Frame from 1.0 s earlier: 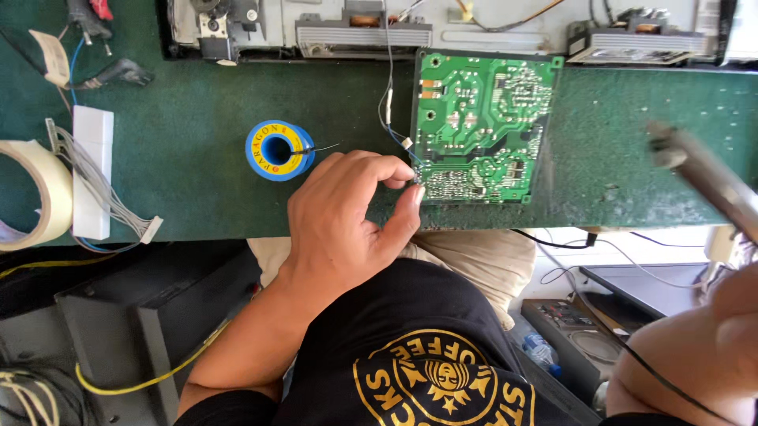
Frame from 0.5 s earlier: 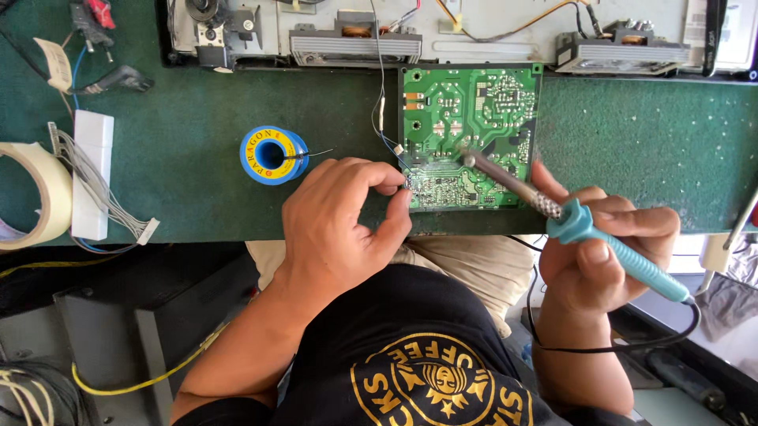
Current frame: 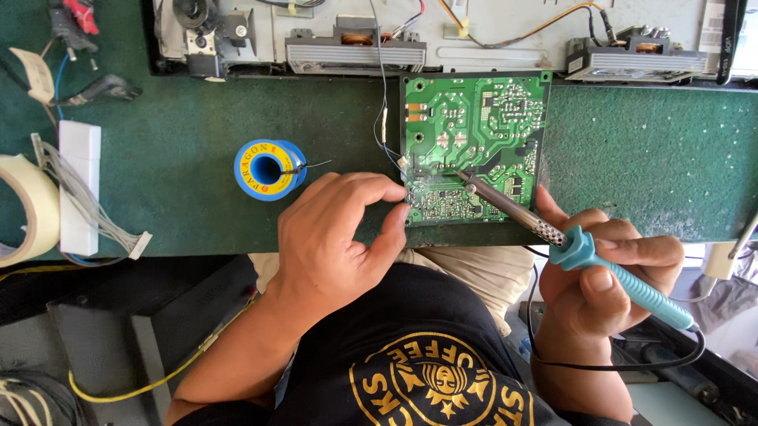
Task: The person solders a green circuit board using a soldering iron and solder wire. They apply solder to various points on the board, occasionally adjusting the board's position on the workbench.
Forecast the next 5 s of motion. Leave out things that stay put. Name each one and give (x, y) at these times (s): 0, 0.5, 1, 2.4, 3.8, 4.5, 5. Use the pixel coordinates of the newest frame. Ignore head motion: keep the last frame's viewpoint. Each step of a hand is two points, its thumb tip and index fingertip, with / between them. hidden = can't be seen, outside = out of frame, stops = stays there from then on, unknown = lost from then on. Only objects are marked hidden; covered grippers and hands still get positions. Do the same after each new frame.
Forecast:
teal-handled soldering iron: (573, 248) (609, 243) (566, 287) (516, 277) (543, 274) (566, 263) (558, 237)
green circuit board: (473, 148) (484, 163) (478, 162) stops
left hand: (400, 200)/(397, 194) (431, 230)/(415, 220) (397, 226)/(386, 207) (394, 199)/(383, 202) (393, 198)/(391, 191) (399, 200)/(400, 202) (403, 208)/(408, 208)
right hand: (599, 271)/(612, 258) (640, 270)/(644, 255) (592, 315)/(602, 298) (533, 303)/(546, 285) (569, 306)/(580, 292) (590, 302)/(606, 288) (511, 237)/(553, 268)

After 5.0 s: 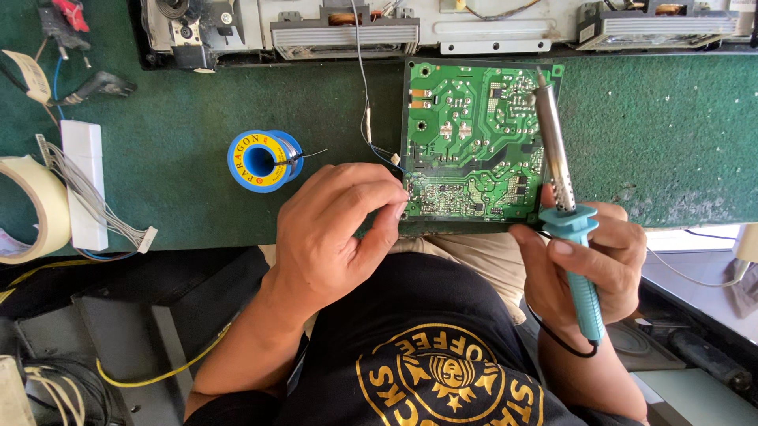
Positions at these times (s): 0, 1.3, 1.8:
teal-handled soldering iron: (567, 222) (581, 226) outside
green circuit board: (476, 142) (495, 147) (498, 140)
left hand: (397, 197)/(402, 197) (418, 198)/(423, 196) (421, 227)/(417, 191)
right hand: (517, 224)/(561, 256) (537, 222)/(571, 254) outside

